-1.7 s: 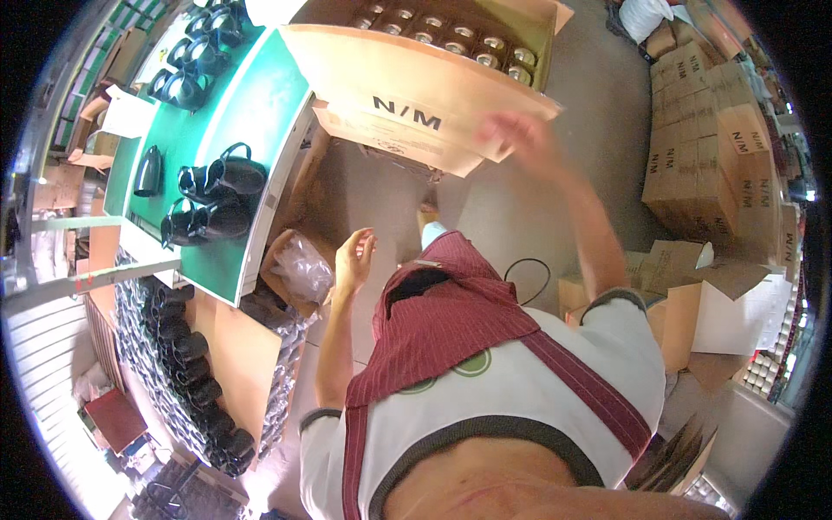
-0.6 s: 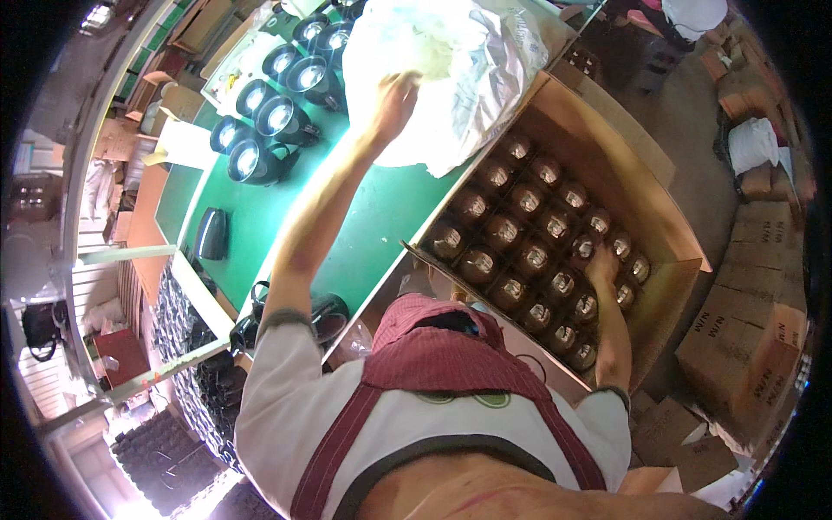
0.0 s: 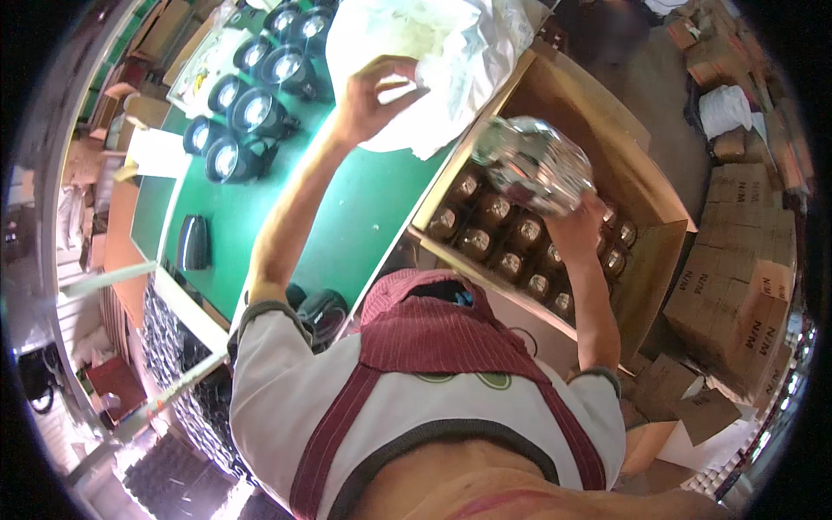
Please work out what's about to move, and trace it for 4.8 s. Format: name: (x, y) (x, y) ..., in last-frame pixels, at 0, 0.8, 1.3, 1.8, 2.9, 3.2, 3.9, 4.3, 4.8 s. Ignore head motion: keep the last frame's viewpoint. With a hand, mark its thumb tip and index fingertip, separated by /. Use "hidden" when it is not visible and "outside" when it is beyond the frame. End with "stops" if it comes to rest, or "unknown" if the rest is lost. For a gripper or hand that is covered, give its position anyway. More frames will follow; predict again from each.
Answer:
black plastic jug shell: (194, 242) (194, 242) (191, 245) (180, 246) (220, 236) (184, 224) (190, 176) stops
silvered glass flask liner: (536, 164) (323, 220) (304, 219) (302, 217) (234, 228) (213, 207) (183, 172) stops
white silicone ring: (426, 74) (247, 242) (285, 218) (278, 219) hidden hidden hidden hidden hidden
left hand: (420, 91)/(420, 79) (274, 257)/(236, 222) (214, 216)/(184, 206) (177, 267)/(174, 261) (231, 278)/(202, 248) (182, 253)/(195, 225) (225, 257)/(221, 244) (406, 78)/(411, 69) (408, 51)/(404, 43)
right hand: (587, 191)/(558, 163) (345, 189)/(316, 212) (330, 197)/(312, 203) (319, 195)/(304, 206) (258, 227)/(258, 203) (203, 237)/(195, 222) (222, 219)/(214, 208) (562, 145)/(564, 149) (510, 148)/(526, 136)

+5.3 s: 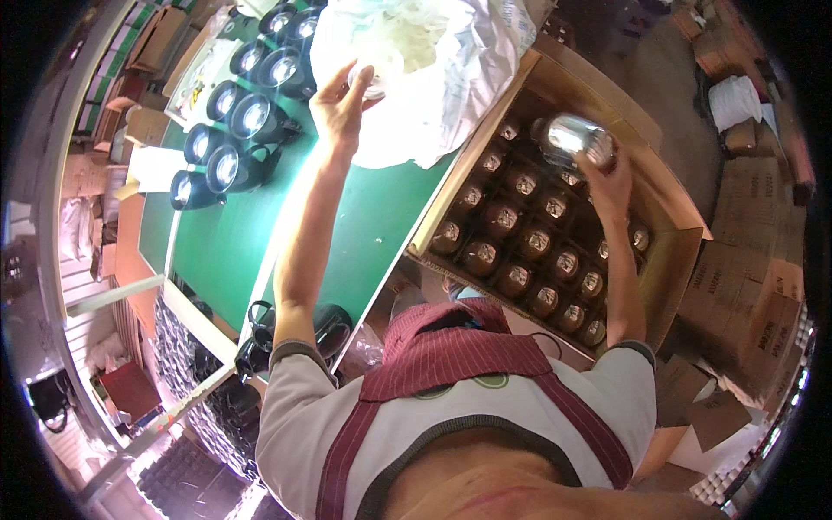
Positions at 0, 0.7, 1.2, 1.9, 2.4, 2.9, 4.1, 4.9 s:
black plastic jug shell: (330, 330) (330, 330) (330, 330) (264, 341) (292, 325) (272, 316) (215, 216) (218, 207)
silvered glass flask liner: (575, 140) (312, 238) (321, 263) (362, 255) (272, 338) (257, 328) (209, 215) (210, 207)
white silicone ring: (368, 82) (236, 243) (293, 267) hidden hidden hidden hidden hidden
white silicone ring: hidden hidden (251, 315) (195, 358) (218, 339) (197, 340) (232, 274) (319, 242)
left hand: (370, 71)/(359, 60) (248, 274)/(232, 247) (274, 326)/(253, 319) (268, 389)/(196, 357) (277, 386)/(207, 349) (249, 385)/(187, 348) (228, 279)/(233, 275) (310, 229)/(321, 232)
right hand: (578, 153)/(604, 133) (341, 269)/(351, 186) (345, 237)/(323, 237) (372, 237)/(340, 252) (331, 286)/(314, 285) (317, 276)/(305, 272) (227, 226)/(220, 219) (541, 170)/(553, 162)

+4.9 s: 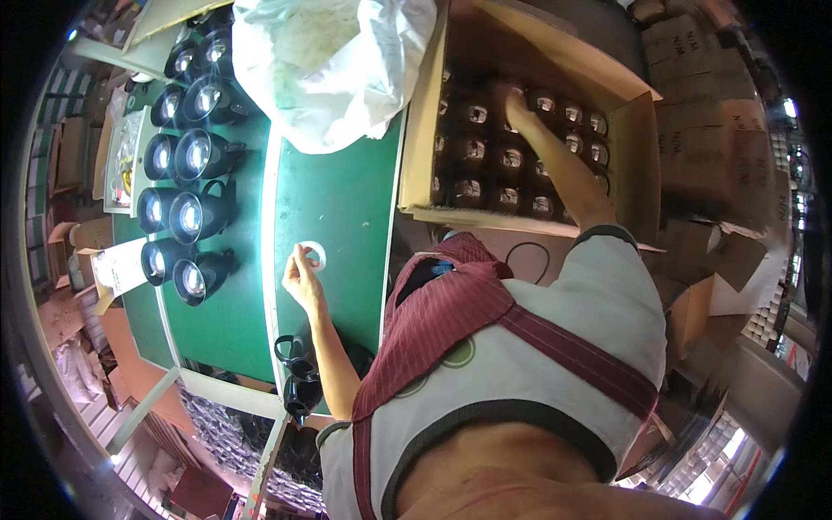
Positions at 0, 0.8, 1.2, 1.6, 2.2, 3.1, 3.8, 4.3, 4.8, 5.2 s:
black plastic jug shell: (299, 364) (299, 364) (299, 364) (299, 364) (299, 364) (299, 364) (299, 364) (299, 365) (284, 350) (280, 351)
silvered glass flask liner: hidden (419, 164) (300, 276) (283, 310) (314, 298) (325, 247) (269, 338) (288, 289) (309, 275) (279, 350)
white silicone ring: (311, 256) (301, 226) (254, 302) (239, 316) (260, 259) (274, 265) (245, 382) (273, 313) hidden hidden
white silicone ring: hidden hidden hidden hidden hidden (233, 316) (274, 361) (288, 374) (233, 402) (227, 402)
left hand: (296, 248)/(308, 246) (291, 237)/(285, 226) (266, 311)/(251, 308) (248, 321)/(248, 312) (252, 274)/(259, 259) (255, 319)/(235, 303) (257, 381)/(238, 382) (320, 353)/(285, 373) (304, 400)/(237, 404) (298, 405)/(234, 404)
right hand: (481, 96)/(487, 85) (459, 170)/(458, 96) (335, 292)/(316, 214) (320, 334)/(304, 255) (350, 316)/(347, 288) (367, 236)/(335, 216) (287, 349)/(264, 292) (290, 271)/(283, 270) (318, 270)/(302, 277) (334, 284)/(307, 276)

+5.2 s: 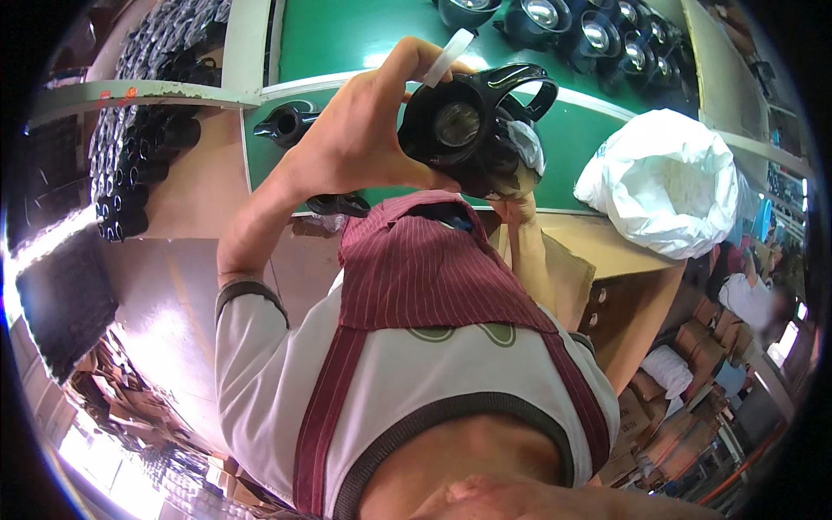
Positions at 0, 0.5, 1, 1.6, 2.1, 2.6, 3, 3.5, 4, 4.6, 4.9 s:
black plastic jug shell: (468, 133) (406, 3) outside outside stops
black plastic jug shell: (290, 125) (290, 125) (290, 125) (290, 125) (290, 125) (290, 125) (290, 125) (290, 125) (296, 85) (471, 143) (462, 137)
silvered glass flask liner: (458, 126) outside outside outside stops
silvered glass flask liner: hidden hidden hidden hidden hidden (641, 295) (585, 217) (448, 122) (460, 121) (463, 137) (454, 130)
white silicone ring: (447, 57) (318, 1) (329, 86) (465, 129) (493, 176) (598, 200) (529, 136) (387, 101) (434, 98) hidden hidden
left hand: (445, 177)/(453, 73) (356, 25)/(330, 3) (331, 82)/(342, 88) (477, 115)/(469, 122) (504, 172)/(500, 164) (595, 195)/(605, 179) (526, 150)/(533, 117) (369, 137)/(347, 74) (289, 106)/(237, 63) (454, 203)/(491, 78) (448, 198)/(486, 65)
right hand: (506, 184)/(498, 146) (450, 46)/(463, 14) outside (651, 295)/(656, 301) (583, 281)/(595, 283) (626, 323)/(656, 311) (552, 254)/(619, 207) (478, 157)/(500, 107) (510, 128)/(466, 114) (461, 207)/(466, 170) (496, 193)/(492, 153)

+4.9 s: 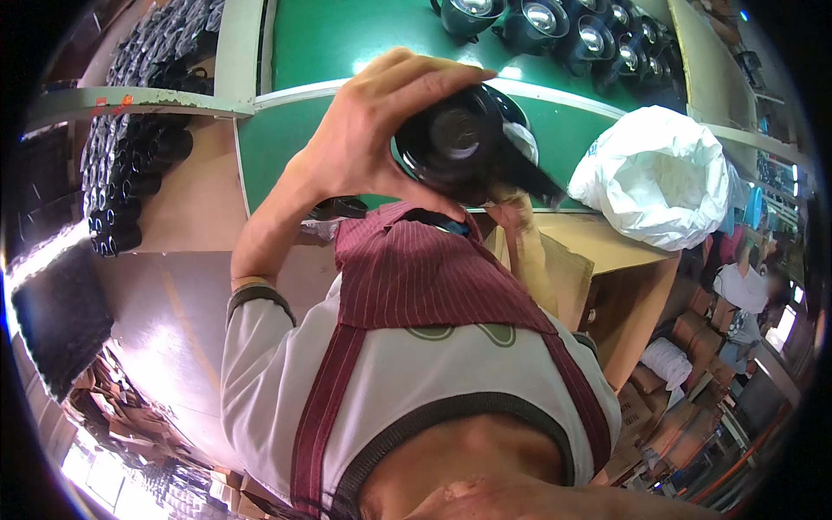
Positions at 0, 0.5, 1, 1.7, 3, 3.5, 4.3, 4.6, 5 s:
black plastic jug shell: (462, 140) (461, 106) (393, 7) outside (417, 7) stops
black plastic jug shell: (338, 208) (338, 208) (338, 208) (338, 208) (338, 208) (338, 208) (338, 208) (326, 200) (278, 175)
silvered glass flask liner: (456, 134) (442, 97) outside outside outside stops
silvered glass flask liner: hidden hidden hidden hidden hidden (632, 286) (480, 217) (427, 187) (431, 177)
white silicone ring: hidden hidden hidden hidden hidden (632, 221) (444, 209) (403, 168) hidden
left hand: (456, 200)/(492, 70) (445, 155)/(445, 28) (357, 47)/(341, 48) (397, 106)/(400, 96) (660, 157)/(663, 144) (635, 204)/(639, 198) (423, 190)/(448, 177) (335, 217)/(335, 162) (288, 199)/(239, 109)
right hand: (495, 195)/(488, 155) (513, 153)/(509, 120) (409, 37)/(413, 17) (395, 12)/(395, 9) (577, 213)/(587, 204) (621, 291)/(639, 284) (519, 245)/(496, 204) (469, 202)/(440, 175) (454, 175)/(423, 157)

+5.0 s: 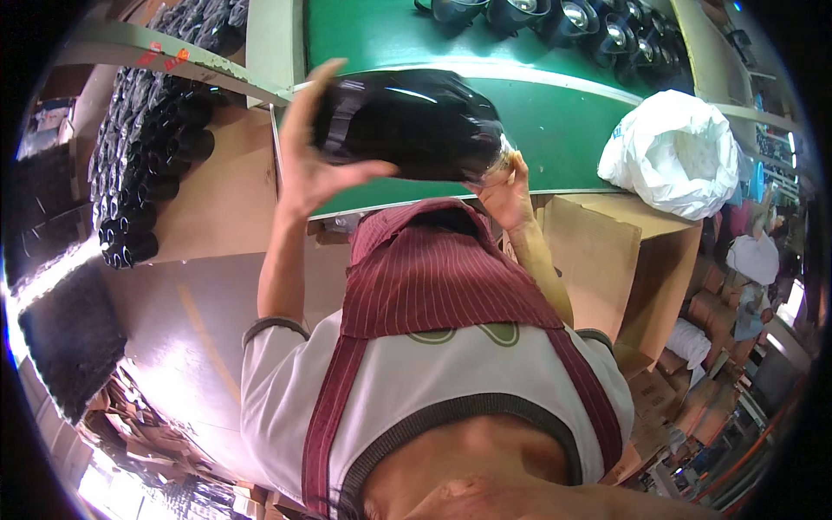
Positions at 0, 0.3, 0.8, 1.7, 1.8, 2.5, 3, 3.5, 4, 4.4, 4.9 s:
black plastic jug shell: (407, 125) (452, 141) (466, 124) outside outside outside (304, 26) hidden hidden hidden hidden
silvered glass flask liner: (495, 156) (443, 137) (458, 121) outside outside outside hidden hidden hidden hidden hidden
left hand: (392, 160)/(340, 64) (459, 188)/(446, 70) (462, 176)/(495, 53) (351, 127)/(327, 114) (357, 167)/(338, 157) (380, 302)/(374, 302) (325, 344)/(324, 344) (266, 309)/(266, 303) (174, 318)/(172, 316) (115, 263)/(110, 256) (117, 243)/(111, 226)
right hand: (519, 152)/(485, 137) (519, 154)/(483, 145) (531, 136)/(501, 125) outside outside outside (313, 216)/(300, 192) (270, 251)/(273, 228) (161, 261)/(161, 235) (141, 247)/(126, 227) (150, 240)/(127, 226)

